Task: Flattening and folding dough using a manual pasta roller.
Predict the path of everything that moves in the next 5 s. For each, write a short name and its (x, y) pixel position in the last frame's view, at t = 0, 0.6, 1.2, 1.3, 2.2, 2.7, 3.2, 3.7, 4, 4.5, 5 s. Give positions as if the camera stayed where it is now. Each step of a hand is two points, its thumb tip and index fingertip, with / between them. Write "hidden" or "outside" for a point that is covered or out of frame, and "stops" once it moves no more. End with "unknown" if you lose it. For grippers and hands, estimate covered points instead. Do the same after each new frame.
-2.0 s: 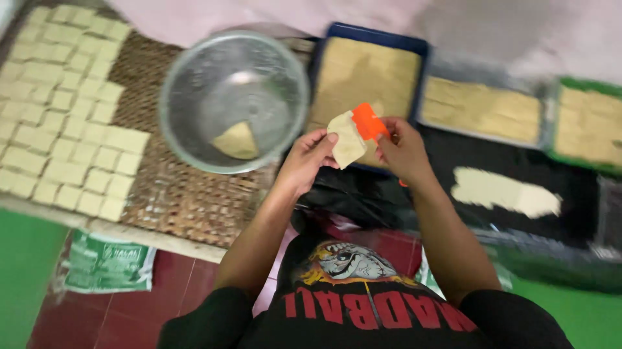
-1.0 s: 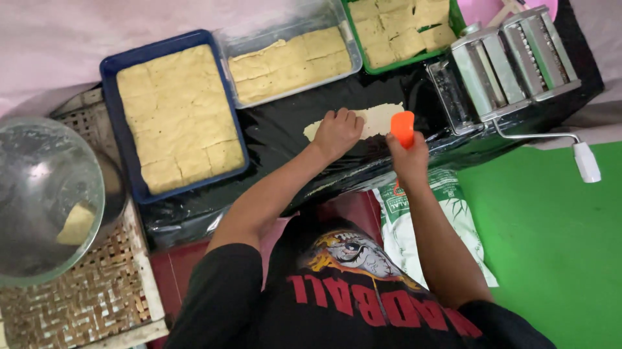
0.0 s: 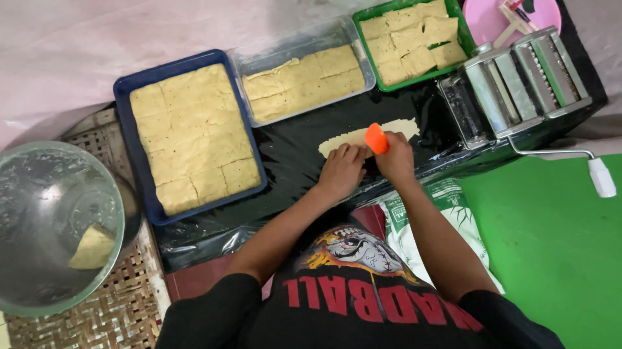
orange plastic spatula: (378, 142) (348, 96) (350, 87) stops
flattened dough sheet: (363, 139) (381, 148) (375, 144) (378, 143) (379, 149) (358, 159) (373, 153) (389, 148) (392, 153) (386, 141) (382, 138)
left hand: (363, 173)/(366, 148) (349, 180)/(350, 166) (334, 154)/(328, 138) (332, 153)/(324, 137) (330, 153)/(327, 144) (331, 152)/(329, 140) (336, 155)/(330, 148) (371, 142)/(365, 142) (366, 162)/(370, 151) (377, 173)/(372, 154) (377, 176)/(371, 158)
right hand: (379, 144)/(382, 136) (356, 101)/(351, 77) (397, 124)/(395, 117) (412, 125)/(410, 114) (414, 125)/(415, 123) (367, 144)/(366, 137) (396, 162)/(383, 146) (398, 156)/(389, 142) (400, 152)/(393, 145) (384, 162)/(373, 146) (374, 155)/(371, 149)

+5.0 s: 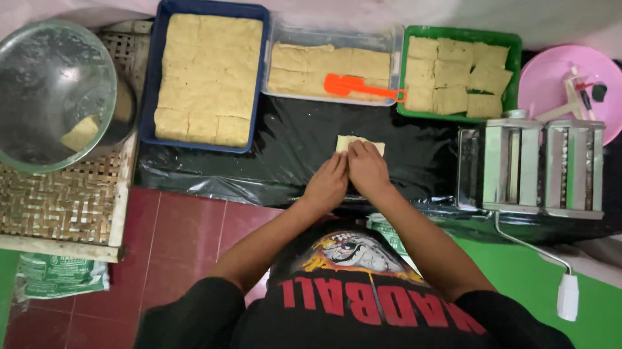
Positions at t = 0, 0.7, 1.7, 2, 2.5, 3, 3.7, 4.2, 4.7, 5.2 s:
flattened dough sheet: (360, 146) (360, 154) (356, 157) (356, 154) (363, 161) (358, 168) (355, 144) (361, 164) (359, 153) (353, 156)
left hand: (344, 182)/(346, 163) (343, 190)/(349, 173) (357, 193)/(359, 175) (357, 195)/(359, 179) (363, 168)/(383, 157) (372, 157)/(383, 158) (355, 132)/(358, 118) (334, 173)/(327, 161) (337, 185)/(333, 162) (341, 188)/(337, 163)
right hand: (350, 162)/(351, 155) (316, 166)/(334, 145) (363, 174)/(364, 155) (363, 167)/(366, 154) (390, 169)/(392, 164) (371, 173)/(382, 169) (366, 155)/(370, 141) (371, 150)/(364, 137) (339, 174)/(334, 154) (355, 170)/(346, 140)

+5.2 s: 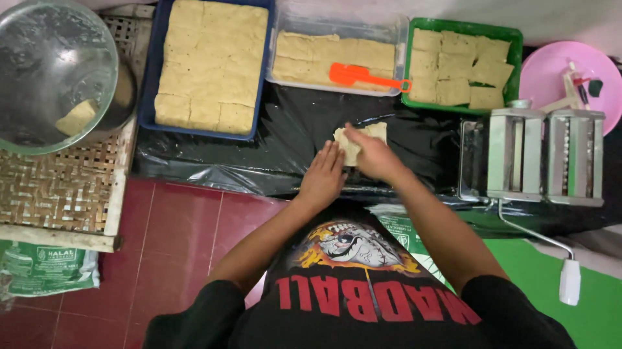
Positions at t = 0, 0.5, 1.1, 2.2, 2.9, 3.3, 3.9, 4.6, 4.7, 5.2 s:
flattened dough sheet: (358, 143) (361, 144) (359, 146) (370, 144) (370, 139) (369, 147) (364, 145) (360, 144) (358, 143) (347, 147)
left hand: (345, 176)/(342, 151) (364, 184)/(363, 168) (366, 183)/(367, 159) (373, 145)/(378, 127) (368, 144)/(378, 127) (358, 144)/(375, 128) (364, 141)/(370, 122) (340, 150)/(337, 131) (340, 151)/(337, 134) (329, 154)/(326, 135)
right hand: (359, 158)/(351, 127) (365, 161)/(363, 138) (379, 154)/(371, 134) (394, 163)/(384, 140) (385, 164)/(378, 140) (385, 165)/(377, 143) (381, 155)/(375, 128) (380, 164)/(372, 137) (373, 165)/(369, 139) (372, 147)/(363, 123)

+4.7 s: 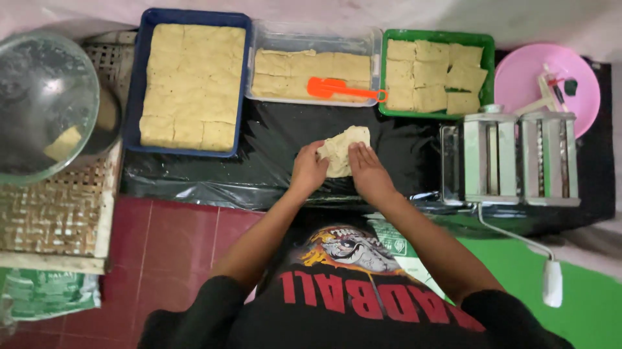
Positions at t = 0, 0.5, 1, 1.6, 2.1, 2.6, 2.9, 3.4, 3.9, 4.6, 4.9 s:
flattened dough sheet: (342, 151) (333, 157) (340, 165) (338, 175) (435, 207) (526, 180) (520, 174) (516, 181) (529, 179) stops
pasta roller crank with white handle: (552, 282) (552, 282) (552, 282) (552, 282) (552, 282) (552, 302) (539, 291) (515, 282) (451, 259) (450, 292) (538, 307)
left hand: (326, 160)/(321, 143) (315, 163)/(311, 145) (315, 174)/(315, 150) (329, 152)/(341, 144) (419, 200)/(435, 203) (524, 168)/(561, 172) (521, 161)/(554, 169) (523, 169)/(559, 180) (544, 140)/(570, 127) (451, 154)/(472, 173) (441, 158)/(455, 175)
right hand: (359, 172)/(354, 146) (357, 155)/(347, 131) (348, 154)/(337, 137) (360, 184)/(360, 180) (443, 222)/(447, 216) (558, 294)/(586, 294) (540, 286)/(564, 287) (521, 270)/(522, 285) (451, 255)/(451, 262) (457, 284)/(454, 297) (549, 293)/(546, 306)

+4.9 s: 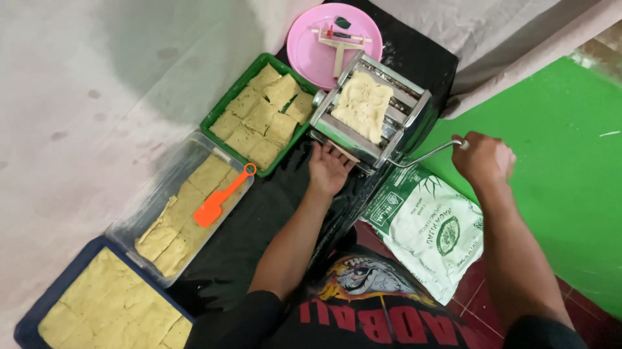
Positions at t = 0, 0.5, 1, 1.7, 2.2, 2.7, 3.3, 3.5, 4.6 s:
flattened dough sheet: (363, 106) (359, 103) (345, 128) (329, 148) (329, 152) (323, 169) (320, 166) (316, 171) (313, 182)
pasta roller crank with white handle: (466, 145) (402, 182) (420, 201) (407, 164) (414, 200) (456, 137) (397, 203) (419, 202) (401, 206)
left hand: (314, 142)/(333, 139) (312, 141)/(329, 130) (303, 156)/(320, 142) (290, 167)/(308, 154) (289, 174)/(307, 157) (280, 196)/(300, 181) (273, 201)/(293, 186) (269, 212)/(288, 195) (250, 227)/(271, 212)
right hand: (455, 136)/(465, 143) (398, 179)/(403, 184) (415, 196)/(426, 207) (405, 162)/(408, 163) (401, 199)/(416, 204) (449, 132)/(457, 137) (387, 203)/(398, 205) (407, 202)/(420, 206) (392, 207)/(403, 208)

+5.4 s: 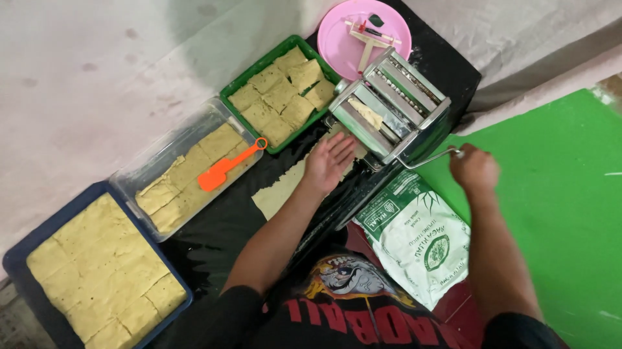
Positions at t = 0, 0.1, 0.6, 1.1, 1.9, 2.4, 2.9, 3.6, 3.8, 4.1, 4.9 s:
flattened dough sheet: (294, 182) (294, 182) (296, 177) (291, 183) (296, 183) (322, 163) (300, 181) (291, 189) (294, 191) (297, 192) (307, 187)
pasta roller crank with white handle: (460, 153) (431, 162) (401, 222) (464, 160) (470, 168) (472, 159) (468, 154) stops
left hand: (323, 136)/(342, 134) (327, 126)/(347, 123) (324, 121)/(352, 117) (321, 121)/(348, 119) (311, 129)/(340, 125) (281, 163)/(307, 158) (247, 197)/(273, 191) (254, 212)/(244, 197) (290, 221)/(277, 196) (293, 221)/(279, 197) (339, 189)/(331, 167)
right hand: (451, 150)/(461, 152) (425, 159)/(433, 161) (389, 221)/(405, 224) (448, 155)/(462, 156) (447, 169)/(467, 169) (423, 162)/(434, 147) (342, 176)/(342, 172) (326, 170)/(324, 155) (310, 173)/(310, 147) (308, 177)/(309, 150) (349, 170)/(353, 160)

